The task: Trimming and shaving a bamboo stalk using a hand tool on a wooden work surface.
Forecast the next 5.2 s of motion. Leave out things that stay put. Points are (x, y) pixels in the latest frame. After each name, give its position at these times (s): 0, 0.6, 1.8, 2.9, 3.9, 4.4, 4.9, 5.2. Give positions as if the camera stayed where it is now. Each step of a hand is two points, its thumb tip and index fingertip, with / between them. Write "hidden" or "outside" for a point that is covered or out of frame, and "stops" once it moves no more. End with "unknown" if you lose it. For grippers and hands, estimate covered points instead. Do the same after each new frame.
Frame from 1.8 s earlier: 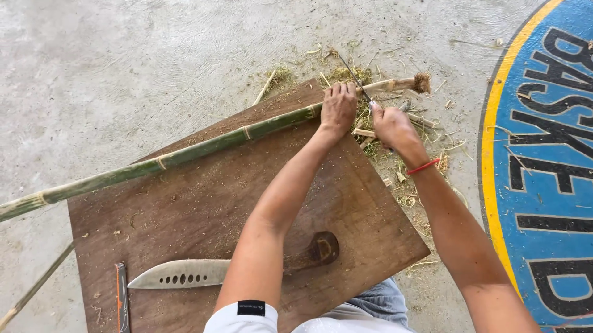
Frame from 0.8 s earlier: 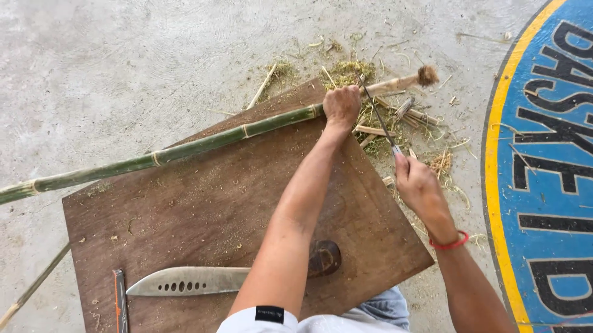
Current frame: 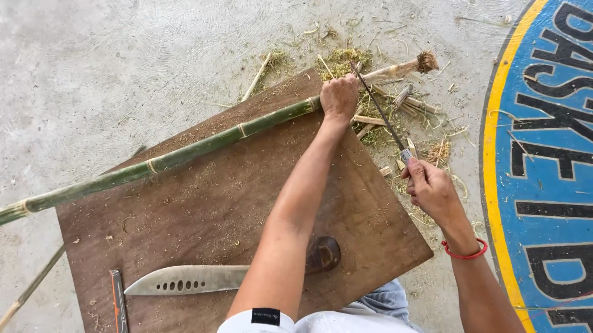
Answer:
thin-bladed hand saw with grey handle: (395, 136) (388, 127) (390, 128) (370, 88) (422, 92) (364, 51) (395, 88) (383, 119)
left hand: (353, 75)/(348, 91) (352, 79)/(348, 94) (353, 75)/(349, 95) (358, 76)/(351, 95) (359, 77)/(350, 91) (354, 79)/(341, 66) (353, 78)/(351, 92) (353, 79)/(351, 96)
right hand: (411, 161)/(404, 182) (402, 150)/(398, 170) (403, 154)/(400, 175) (380, 107)/(380, 127) (413, 136)/(414, 140) (362, 82)/(358, 82) (398, 123)/(401, 134) (402, 149)/(393, 161)

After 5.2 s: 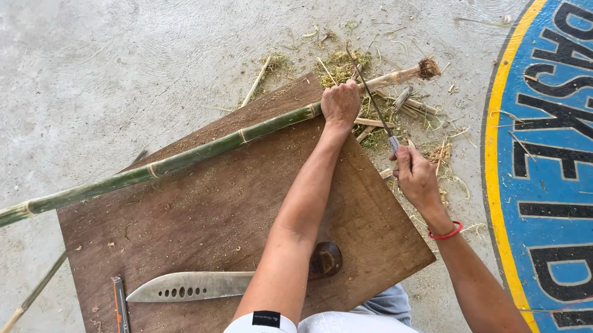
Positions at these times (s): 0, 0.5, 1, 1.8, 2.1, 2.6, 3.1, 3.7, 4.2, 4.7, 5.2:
thin-bladed hand saw with grey handle: (383, 120) (366, 89) (368, 85) (390, 139) (368, 92) (371, 102) (389, 129) (381, 108) (398, 143) (390, 127) (362, 82)
left hand: (352, 80)/(350, 97) (356, 78)/(349, 96) (359, 74)/(349, 92) (352, 76)/(348, 94) (353, 73)/(347, 95) (353, 75)/(347, 94) (356, 76)/(351, 96) (361, 79)/(352, 98) (365, 83)/(354, 101) (360, 78)/(351, 99) (359, 79)/(349, 98)
right hand: (402, 150)/(393, 163) (384, 115)/(380, 130) (381, 113)/(378, 127) (401, 154)/(400, 167) (386, 115)/(383, 131) (380, 132)/(376, 141) (402, 152)/(402, 166) (394, 129)/(389, 142) (413, 169)/(411, 185) (408, 154)/(404, 170) (375, 101)/(373, 117)

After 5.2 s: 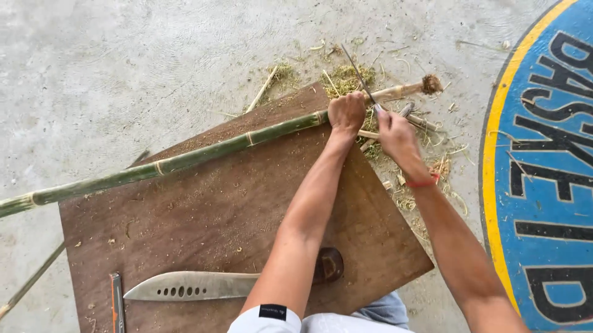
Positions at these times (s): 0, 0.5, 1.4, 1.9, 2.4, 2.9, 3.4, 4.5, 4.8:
thin-bladed hand saw with grey handle: (369, 93) (386, 133) (380, 108) (403, 150) (374, 101) (373, 103) (405, 152) (413, 163) (387, 129)
right hand: (380, 111)/(378, 126) (397, 153)/(396, 169) (389, 128)/(385, 142) (418, 174)/(413, 190) (387, 119)/(388, 128) (378, 135)/(375, 140) (421, 179)/(417, 187) (426, 191)/(425, 200) (395, 152)/(396, 166)

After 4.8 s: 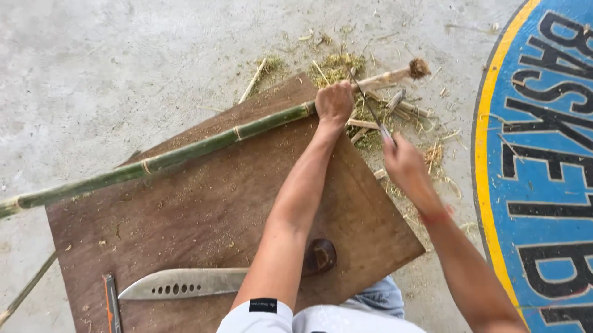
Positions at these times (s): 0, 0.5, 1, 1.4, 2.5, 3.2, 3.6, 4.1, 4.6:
thin-bladed hand saw with grey handle: (377, 119) (371, 103) (378, 126) (379, 137) (385, 142) (372, 106) (387, 143) (385, 140) (383, 130)
right hand: (385, 141)/(387, 155) (383, 131)/(383, 141) (389, 148)/(391, 158) (392, 161)/(389, 175) (398, 165)/(395, 171) (381, 127)/(380, 143) (399, 161)/(399, 172) (398, 162)/(398, 172) (391, 151)/(388, 167)

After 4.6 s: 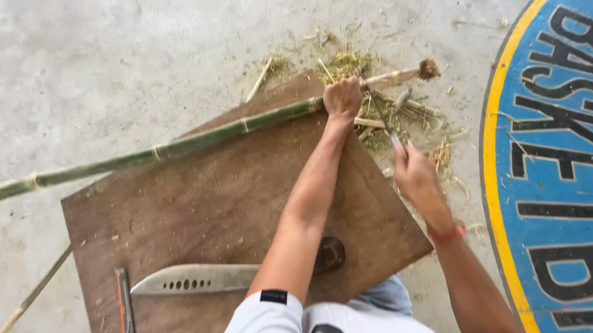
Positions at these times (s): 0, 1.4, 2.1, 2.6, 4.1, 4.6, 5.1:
long green bamboo stalk with root end: (211, 136) (214, 136) (210, 133) (209, 131) (216, 148) stops
thin-bladed hand saw with grey handle: (385, 123) (401, 145) (394, 125) (384, 109) (400, 133) (394, 115) (392, 108)
left hand: (356, 76)/(349, 95) (357, 100)/(350, 87) (355, 83)/(344, 97) (353, 80)/(342, 97) (358, 88)/(356, 104) (371, 86)/(358, 99) (358, 83)/(353, 101)
right hand: (393, 144)/(391, 160) (413, 171)/(408, 184) (407, 149)/(403, 165) (394, 132)/(393, 146) (413, 151)/(410, 171) (403, 136)/(406, 147) (407, 129)/(405, 149)

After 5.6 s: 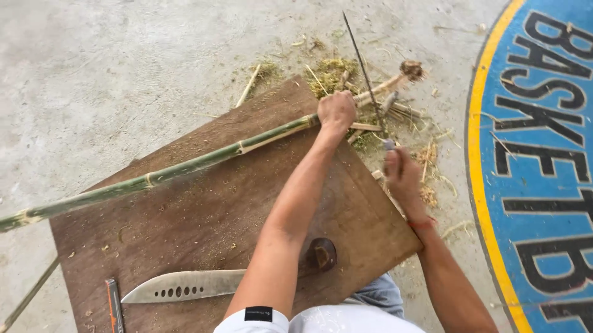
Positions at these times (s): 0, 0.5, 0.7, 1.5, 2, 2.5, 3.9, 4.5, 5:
thin-bladed hand saw with grey handle: (380, 118) (407, 145) (403, 152) (384, 137) (364, 102) (383, 134) (374, 129) (371, 124) (381, 133)
left hand: (345, 96)/(341, 107) (346, 98)/(345, 105) (346, 98)/(343, 108) (349, 98)/(346, 110) (355, 96)/(347, 112) (359, 94)/(351, 111) (348, 105)/(343, 118) stops
right hand: (392, 152)/(386, 158) (418, 176)/(404, 189) (413, 184)/(403, 193) (399, 160)/(394, 175) (377, 127)/(377, 142) (400, 151)/(402, 164) (384, 142)/(388, 158) (387, 146)/(384, 164) (396, 154)/(398, 169)

